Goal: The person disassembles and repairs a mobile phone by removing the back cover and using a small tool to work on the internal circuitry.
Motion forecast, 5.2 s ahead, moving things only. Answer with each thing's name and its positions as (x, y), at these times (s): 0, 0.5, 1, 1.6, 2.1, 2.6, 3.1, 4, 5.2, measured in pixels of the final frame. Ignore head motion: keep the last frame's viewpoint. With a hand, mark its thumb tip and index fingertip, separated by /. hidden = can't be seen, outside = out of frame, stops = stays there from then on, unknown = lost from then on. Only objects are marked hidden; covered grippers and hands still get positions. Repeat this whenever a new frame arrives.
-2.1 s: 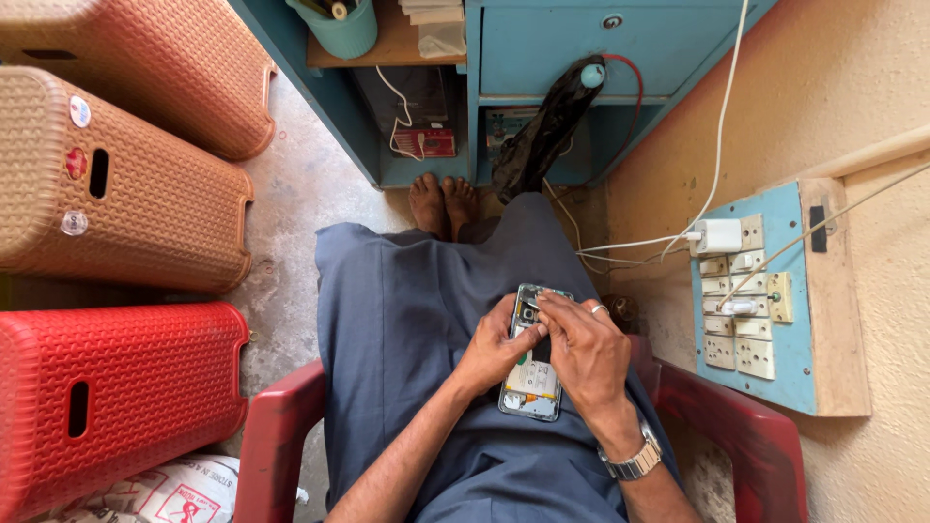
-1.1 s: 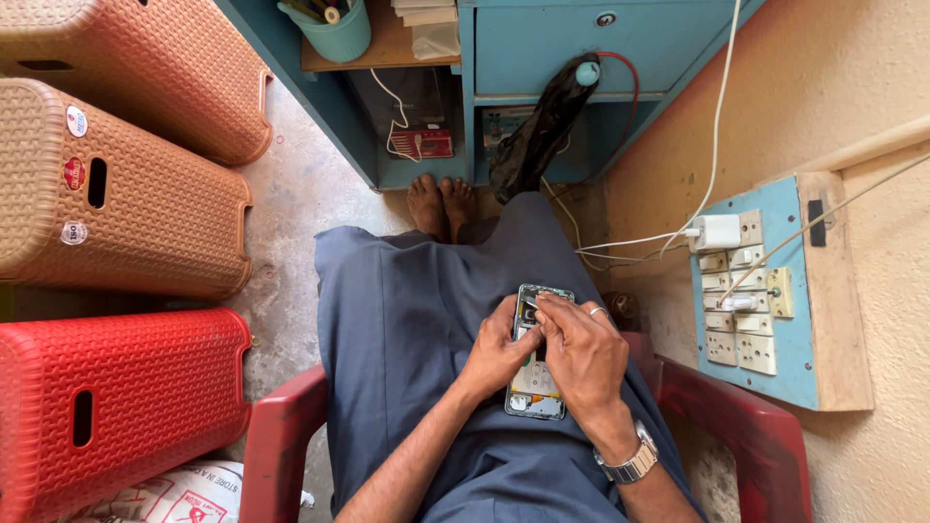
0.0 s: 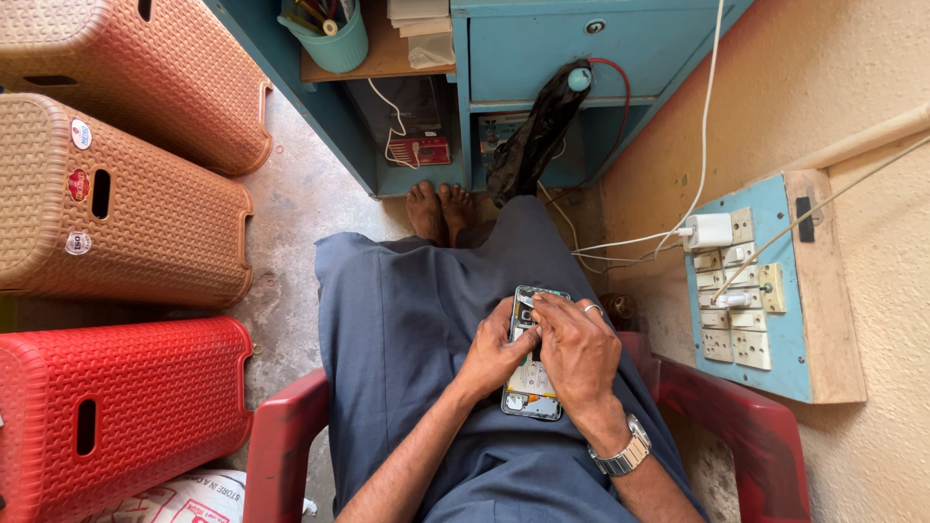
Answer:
opened smartphone: (535, 353) (534, 355) (533, 353) (535, 353) (537, 353) (536, 353) (535, 351) (536, 352) (532, 334)
flat metal tweezers: (530, 307) hidden hidden (529, 303) (532, 301) (531, 300) (530, 299) (533, 301) (576, 318)
left hand: (539, 329)/(534, 306) (541, 328)/(536, 307) (539, 327)/(535, 305) (540, 327)/(534, 306) (537, 327)/(533, 301) (539, 326)/(534, 303) (538, 328)/(534, 303) (538, 327)/(535, 302) (525, 311)/(507, 310)
right hand: (538, 312)/(537, 298) (541, 312)/(539, 299) (542, 311)/(537, 297) (542, 310)/(539, 297) (542, 311)/(539, 294) (539, 311)/(539, 297) (541, 307)/(539, 294) (542, 308)/(540, 293) (549, 320)/(557, 279)

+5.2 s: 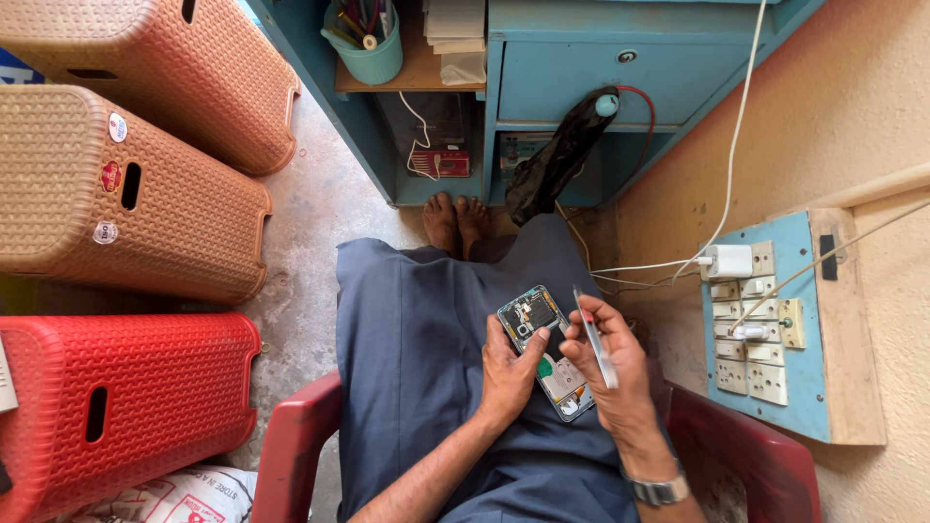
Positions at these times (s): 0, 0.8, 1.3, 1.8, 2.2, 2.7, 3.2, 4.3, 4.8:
flat metal tweezers: (594, 340) (577, 337) (574, 328) (577, 332) (578, 324) stops
left hand: (542, 330)/(524, 327) (540, 328)/(524, 304) (537, 327)/(522, 305) (537, 327)/(521, 302) (534, 326)/(519, 302) (533, 325)/(518, 298) stops
right hand: (568, 340)/(577, 300) (558, 319)/(561, 299) (555, 309)/(555, 292) (557, 310)/(558, 295) (555, 304)/(554, 290) stops

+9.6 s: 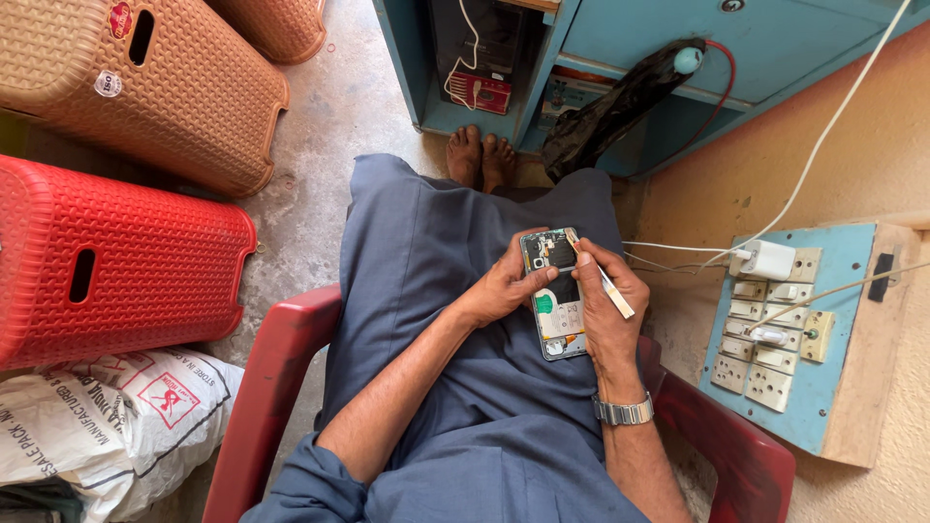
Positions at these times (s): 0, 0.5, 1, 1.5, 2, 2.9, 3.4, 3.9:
left hand: (553, 271)/(547, 232) (553, 269)/(547, 228) (553, 269)/(546, 229) (553, 269)/(548, 227) (553, 270)/(546, 229) (554, 259)/(537, 207) (573, 232)/(567, 227) (556, 225)/(554, 224)
right hand: (582, 256)/(582, 241) (590, 258)/(591, 243) (583, 257)/(582, 243) (591, 257)/(592, 242) (582, 257)/(582, 242) (604, 258)/(602, 243) (605, 258)/(602, 245) (595, 257)/(594, 243)

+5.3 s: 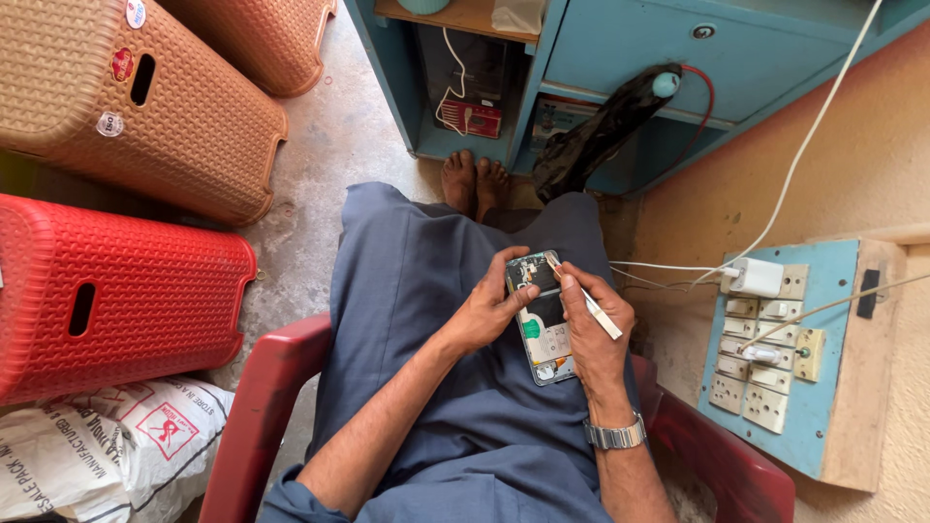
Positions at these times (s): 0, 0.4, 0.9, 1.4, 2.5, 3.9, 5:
left hand: (535, 288)/(527, 252) (543, 309)/(515, 245) (550, 304)/(530, 237) (546, 299)/(520, 234) stops
right hand: (564, 279)/(562, 264) (574, 279)/(572, 264) (582, 279)/(585, 261) (571, 273)/(572, 257) stops

